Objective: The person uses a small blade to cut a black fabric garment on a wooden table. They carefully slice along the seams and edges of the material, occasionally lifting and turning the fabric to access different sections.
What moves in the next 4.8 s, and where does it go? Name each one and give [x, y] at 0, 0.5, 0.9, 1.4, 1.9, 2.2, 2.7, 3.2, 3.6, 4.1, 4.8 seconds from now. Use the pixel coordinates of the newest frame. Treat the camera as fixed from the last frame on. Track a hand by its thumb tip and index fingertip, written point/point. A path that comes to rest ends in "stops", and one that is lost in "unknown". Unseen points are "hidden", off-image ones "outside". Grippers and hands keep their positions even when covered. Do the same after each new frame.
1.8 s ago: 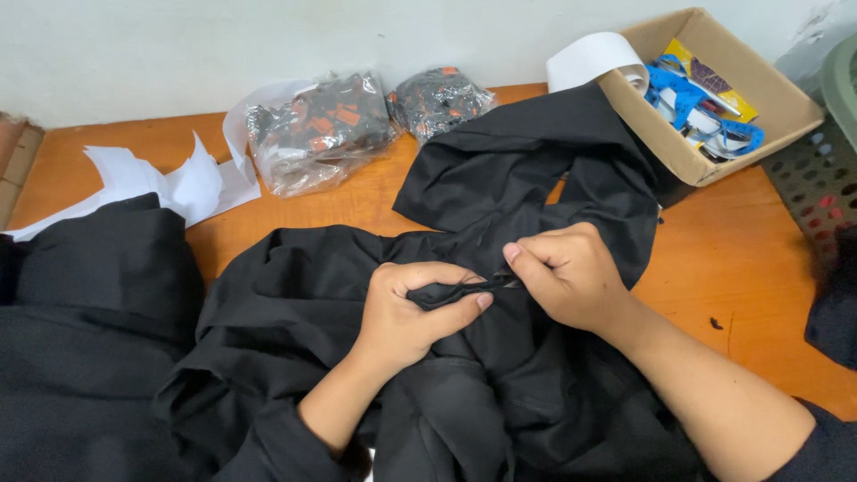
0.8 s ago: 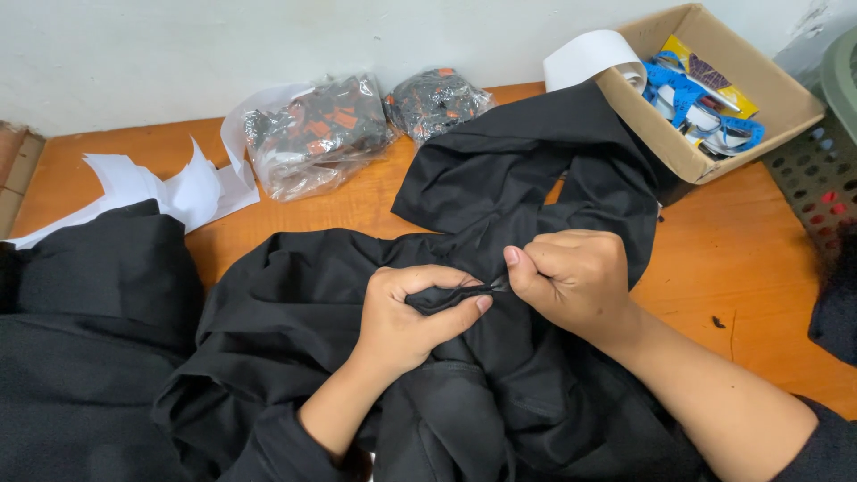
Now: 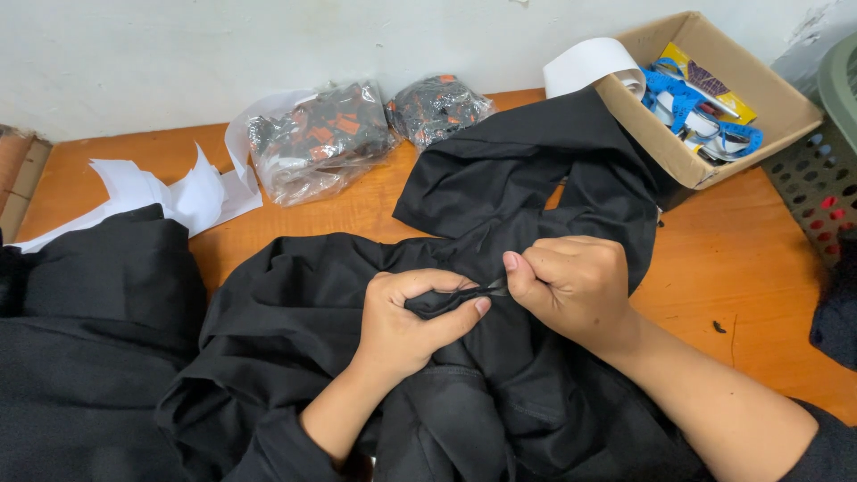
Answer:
small metal thread snips: [513, 284] [513, 284] [511, 287] [510, 291] [508, 294] [521, 283] [519, 290] [515, 289] [511, 298] [510, 293] [524, 266]
left hand: [485, 302]/[479, 289] [484, 301]/[481, 289] [486, 304]/[484, 290] [488, 306]/[482, 290] [488, 311]/[485, 294] [489, 321]/[483, 299] [487, 308]/[481, 291] stops
right hand: [511, 246]/[554, 297] [511, 243]/[554, 296] [508, 247]/[552, 301] [509, 248]/[548, 301] [496, 256]/[541, 309] [499, 255]/[532, 298] [510, 244]/[549, 296] [508, 248]/[552, 298] [497, 257]/[543, 304] [497, 255]/[535, 302] [526, 277]/[495, 265]

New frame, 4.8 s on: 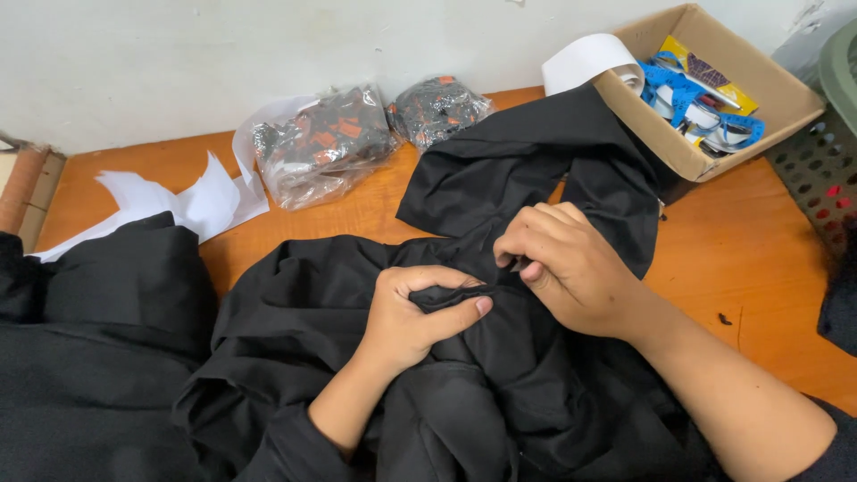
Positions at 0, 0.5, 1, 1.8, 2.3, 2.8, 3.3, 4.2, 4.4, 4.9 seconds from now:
small metal thread snips: [522, 264] [516, 280] [513, 287] [510, 293] [509, 295] [509, 294] [509, 294] [519, 275] [526, 271] [523, 292]
left hand: [490, 304]/[483, 287] [488, 305]/[484, 289] [490, 307]/[486, 289] [493, 307]/[490, 295] [491, 309]/[491, 296] [493, 311]/[489, 295] [494, 310]/[491, 296] [494, 313]/[491, 295] [494, 314]/[495, 303] [496, 311]/[497, 296]
right hand: [524, 274]/[494, 264] [504, 242]/[545, 288] [500, 246]/[546, 295] [506, 244]/[541, 305] [501, 244]/[541, 304] [506, 244]/[541, 303] [507, 246]/[542, 307] [515, 227]/[548, 289] [518, 223]/[548, 282] [511, 245]/[561, 295]

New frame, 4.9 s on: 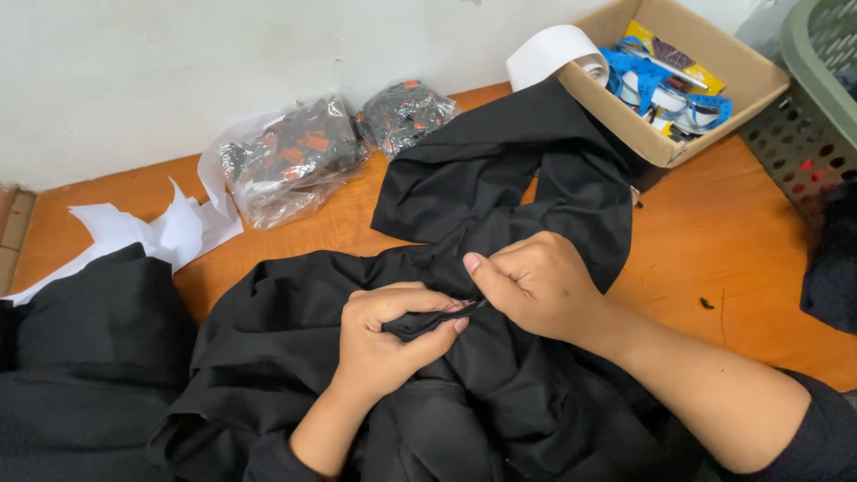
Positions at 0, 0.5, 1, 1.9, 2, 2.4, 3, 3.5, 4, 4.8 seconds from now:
small metal thread snips: [491, 299] [490, 300] [486, 300] [479, 297] [477, 297] [473, 297] [477, 299] [474, 301] stops
right hand: [475, 252]/[530, 298] [471, 252]/[530, 305] [471, 247]/[523, 304] [469, 247]/[518, 304] [471, 246]/[517, 307] [469, 247]/[511, 305] [467, 249]/[515, 305] [466, 255]/[508, 308] [464, 253]/[506, 304] [455, 260]/[505, 314]

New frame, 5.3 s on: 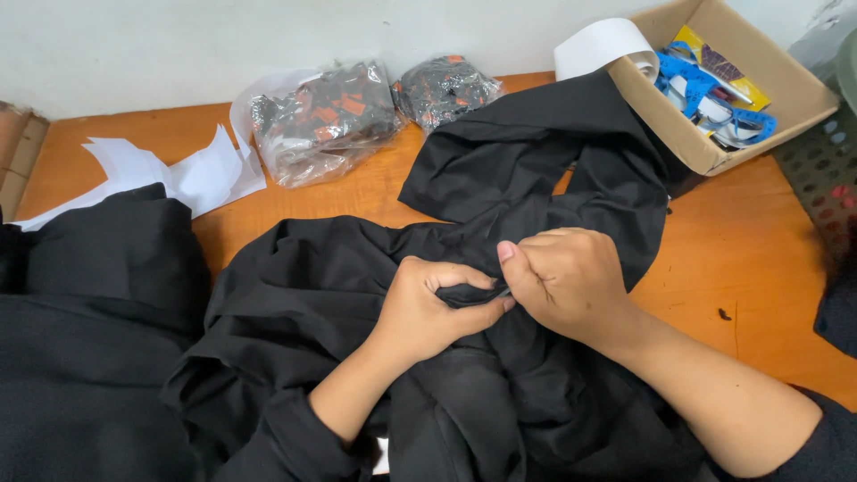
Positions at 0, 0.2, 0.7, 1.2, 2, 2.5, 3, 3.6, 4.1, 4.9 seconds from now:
black fabric garment: [462, 295] [463, 295] [457, 293] [460, 280] [456, 275] [454, 276] [455, 277] [457, 277] [456, 275] [470, 259]
small metal thread snips: [517, 288] [511, 287] [522, 274] [547, 258] [564, 255] [567, 259] [549, 230] [535, 252] [579, 209] [614, 195]
left hand: [512, 306]/[501, 286] [510, 307]/[500, 289] [508, 306]/[497, 285] [489, 296]/[478, 269] [491, 285]/[492, 264] [506, 286]/[498, 260] [501, 287]/[496, 260] [503, 285]/[497, 263] [498, 282]/[490, 264] [477, 262]/[470, 247]
right hand: [511, 238]/[544, 294] [503, 239]/[533, 296] [525, 225]/[558, 283] [507, 265]/[493, 254] [502, 269]/[499, 259] [504, 261]/[501, 258] [546, 217]/[516, 233] [540, 217]/[534, 248] [526, 220]/[530, 221] [562, 199]/[566, 200]

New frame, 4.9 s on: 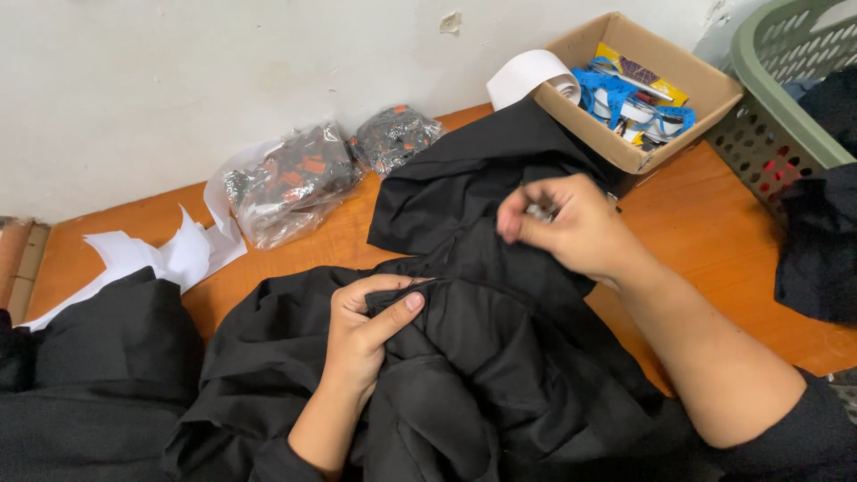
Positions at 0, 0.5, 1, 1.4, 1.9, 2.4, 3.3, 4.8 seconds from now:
black fabric garment: [420, 291] [423, 294] [416, 304] [411, 308] [414, 318] stops
small metal thread snips: [540, 212] [520, 215] [506, 257] [489, 265] [471, 298] [461, 310] [458, 309] [447, 307]
left hand: [426, 292]/[420, 280] [439, 299]/[430, 286] [447, 307]/[435, 290] [451, 310]/[440, 292] [456, 322]/[443, 308] [463, 328]/[454, 312] [461, 330]/[451, 316] [458, 319]/[449, 312]
right hand: [495, 223]/[501, 223] [481, 226]/[483, 233] [455, 278]/[459, 271] [485, 234]/[481, 270] [462, 255]/[506, 297] [452, 266]/[508, 310] [451, 263]/[503, 304] [440, 270]/[474, 310]

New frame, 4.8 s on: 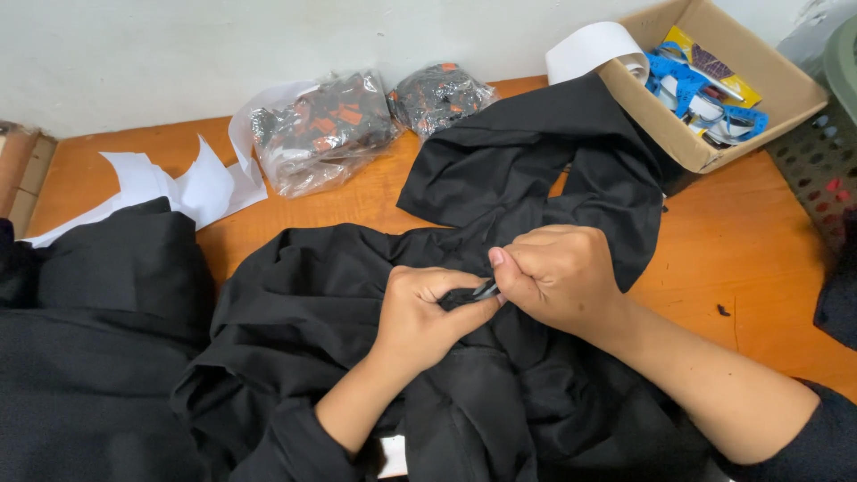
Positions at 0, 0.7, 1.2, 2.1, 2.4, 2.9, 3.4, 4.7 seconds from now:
small metal thread snips: [495, 285] [505, 273] [510, 275] [509, 278] [506, 277] [499, 272] [494, 270] [541, 250]
left hand: [503, 299]/[494, 291] [484, 296]/[488, 275] [499, 292]/[498, 280] [488, 293]/[488, 272] [486, 295]/[475, 278] [491, 288]/[472, 278] [487, 286]/[472, 284] [435, 233]/[438, 246]
right hand: [497, 244]/[521, 292] [508, 229]/[531, 278] [515, 228]/[551, 284] [514, 227]/[544, 284] [513, 229]/[543, 282] [502, 226]/[535, 278] [498, 224]/[531, 276] [490, 296]/[490, 260]

